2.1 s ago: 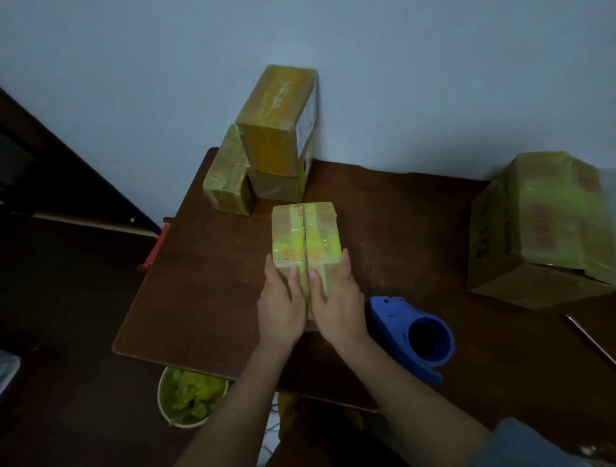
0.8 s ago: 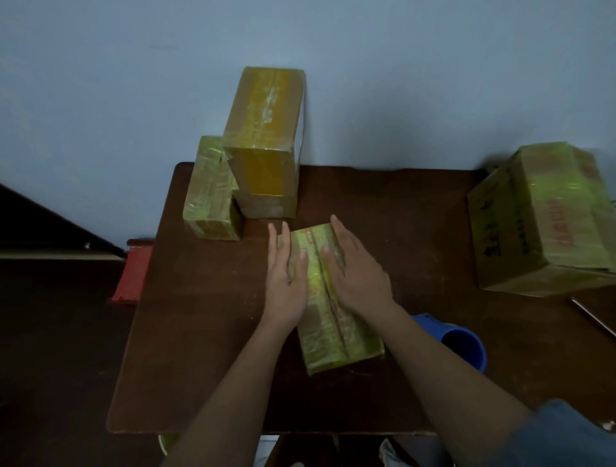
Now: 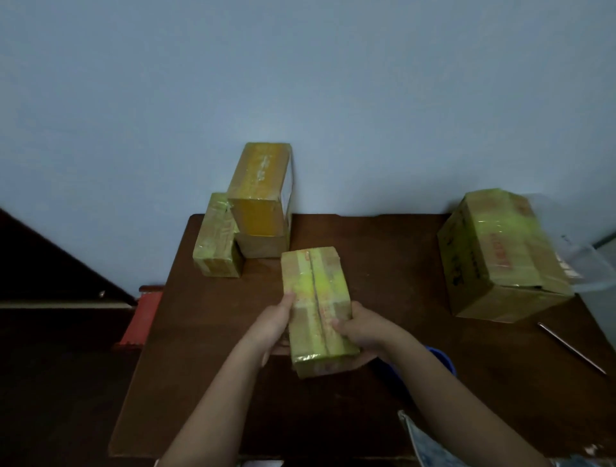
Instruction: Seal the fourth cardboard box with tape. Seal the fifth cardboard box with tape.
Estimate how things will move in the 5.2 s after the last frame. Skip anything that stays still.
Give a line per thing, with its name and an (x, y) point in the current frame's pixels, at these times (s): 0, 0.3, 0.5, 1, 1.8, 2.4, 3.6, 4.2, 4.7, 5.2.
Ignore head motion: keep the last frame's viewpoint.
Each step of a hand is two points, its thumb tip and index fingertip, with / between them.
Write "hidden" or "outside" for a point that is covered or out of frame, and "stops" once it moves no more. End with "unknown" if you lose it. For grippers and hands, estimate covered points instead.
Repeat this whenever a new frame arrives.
narrow cardboard box with yellow tape: (318, 310) (332, 256) (331, 253) (319, 239) (316, 224) stops
large cardboard box with red lettering: (501, 257) (501, 257) (501, 257) (501, 257) (501, 257) (501, 257) (485, 258) (490, 251) (336, 265) (287, 367)
left hand: (292, 287)/(305, 310) (305, 281)/(301, 273) (305, 276)/(301, 274) (300, 267)/(295, 270) (291, 244)/(294, 256) (351, 271)/(351, 282) (406, 309)/(412, 318) (401, 307)/(398, 314) (222, 328)/(249, 346) (161, 398)/(174, 387)
right hand: (330, 317)/(341, 308) (351, 272)/(355, 258) (349, 274)/(353, 256) (344, 257)/(346, 242) (337, 239)/(335, 223) (450, 244)/(427, 245) (489, 301)/(529, 266) (490, 296)/(545, 258) (374, 326)/(401, 247) (342, 414)/(325, 328)

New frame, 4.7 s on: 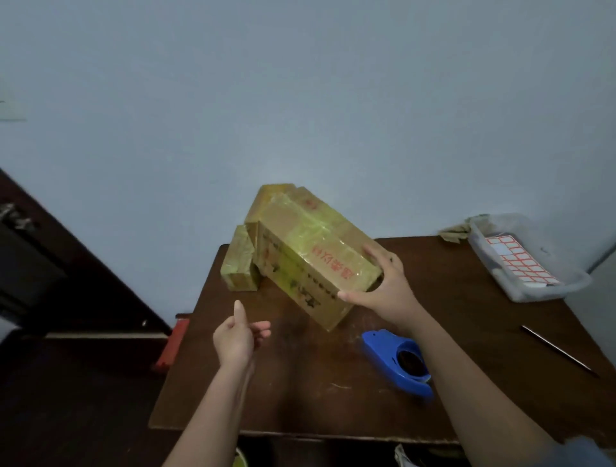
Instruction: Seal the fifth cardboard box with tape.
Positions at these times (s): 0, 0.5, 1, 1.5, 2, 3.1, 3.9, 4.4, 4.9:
large cardboard box with red lettering: (316, 258) (286, 342) (292, 342) (293, 339) (293, 341) (294, 336) (331, 344) stops
blue tape dispenser: (398, 360) (398, 360) (398, 360) (398, 360) (398, 360) (393, 351) (415, 294) (359, 310) (354, 283)
left hand: (235, 303)/(254, 318) (192, 359)/(201, 355) (234, 328)/(236, 328) (234, 319)/(232, 323) (257, 316)/(234, 319) (306, 325)/(292, 306) (357, 330)/(330, 299) (292, 299)/(302, 291) (291, 334)/(302, 327)
right hand: (339, 295)/(361, 243) (325, 375)/(313, 312) (334, 317)/(344, 307) (334, 302)/(339, 298) (327, 306)/(343, 284) (378, 366)/(401, 356) (431, 304)/(432, 303) (374, 305)/(376, 309) (370, 277)/(369, 279)

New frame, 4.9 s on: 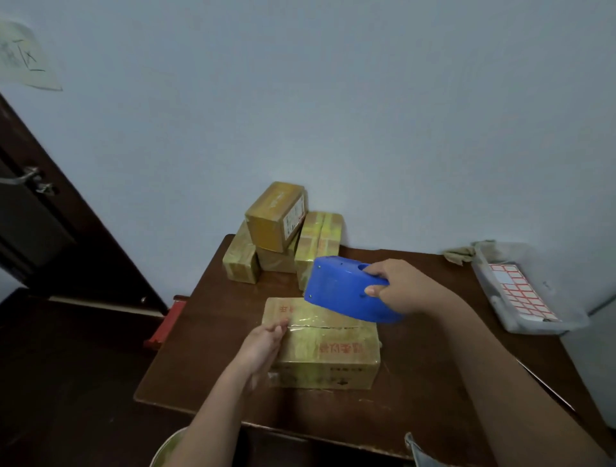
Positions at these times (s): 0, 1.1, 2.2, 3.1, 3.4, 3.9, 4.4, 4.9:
blue tape dispenser: (349, 290) (328, 327) (300, 319) (324, 314) (320, 318) (316, 319) (314, 318) (312, 321)
left hand: (282, 330)/(294, 324) (279, 299)/(288, 309) (265, 302)/(267, 305) (247, 305)/(247, 308) (247, 316)/(250, 321) (248, 320)/(252, 328) (261, 324)/(264, 332) (263, 344)/(249, 343)
right hand: (366, 286)/(364, 288) (334, 291)/(345, 318) (292, 346)/(284, 284) (335, 325)/(301, 277) (333, 324)/(297, 282) (328, 329)/(295, 285) (325, 328)/(295, 285) (323, 330)/(293, 290)

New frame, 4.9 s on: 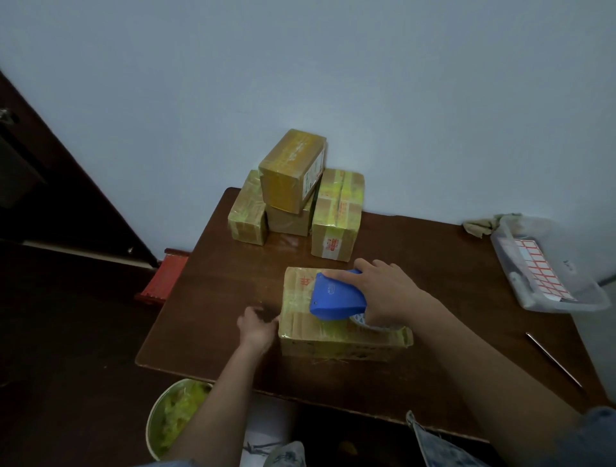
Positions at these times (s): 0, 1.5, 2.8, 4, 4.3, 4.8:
large cardboard box with red lettering: (344, 318) (348, 314) (359, 308) stops
blue tape dispenser: (344, 298) (401, 295) (430, 299) (428, 301) (426, 300) (431, 299)
left hand: (278, 313)/(261, 311) (310, 322)/(287, 271) (307, 315)/(291, 286) (307, 329)/(318, 279) (314, 325)/(329, 279) (374, 326)/(350, 289)
right hand: (355, 307)/(322, 261) (410, 299)/(372, 262) (441, 306)/(406, 262) (439, 310)/(404, 265) (440, 309)/(403, 265) (442, 308)/(409, 263)

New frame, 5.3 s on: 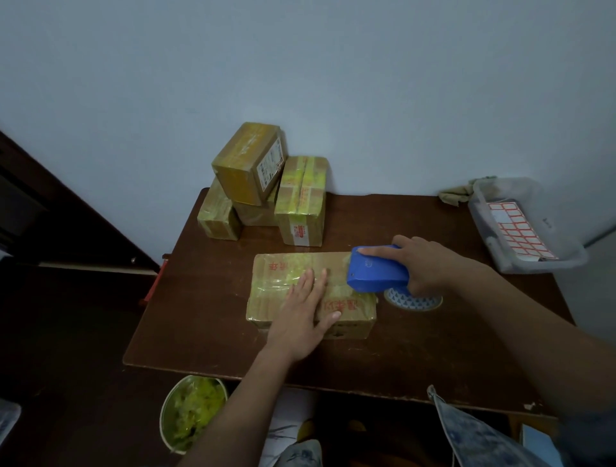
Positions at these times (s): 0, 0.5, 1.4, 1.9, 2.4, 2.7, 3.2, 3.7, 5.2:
large cardboard box with red lettering: (312, 294) (312, 294) (312, 294) (312, 294) (312, 294) (312, 294) (312, 294) (312, 294) (301, 280)
blue tape dispenser: (383, 272) (380, 275) (394, 277) (429, 280) (427, 280) (425, 266) (429, 273) (428, 285) (414, 306)
left hand: (338, 308)/(322, 266) (339, 305)/(332, 271) (337, 291)/(335, 261) (342, 277)/(337, 261) (339, 290)/(335, 257) (342, 292)/(332, 257) (346, 293)/(327, 256) (346, 293)/(327, 256) (343, 294)/(346, 265)
right hand: (396, 279)/(357, 239) (392, 284)/(355, 242) (409, 284)/(369, 245) (441, 292)/(406, 246) (436, 294)/(405, 246) (428, 283)/(410, 231) (440, 292)/(411, 243) (431, 299)/(409, 254) (423, 318)/(396, 270)

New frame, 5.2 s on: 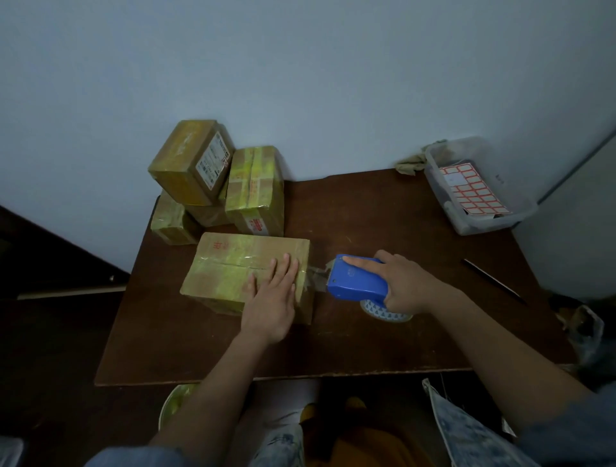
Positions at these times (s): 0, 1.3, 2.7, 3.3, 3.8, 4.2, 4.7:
blue tape dispenser: (364, 283) (349, 284) (381, 297) stops
left hand: (294, 282)/(294, 253) (306, 280)/(305, 250) (308, 281)/(306, 250) (286, 300)/(296, 252) (263, 260)/(224, 238) stops
right hand: (377, 293)/(342, 250) (357, 294)/(321, 258) (328, 267)/(320, 289) (325, 274)/(320, 276) (326, 268)/(321, 281) (312, 271)/(309, 282) (326, 280)/(334, 271)

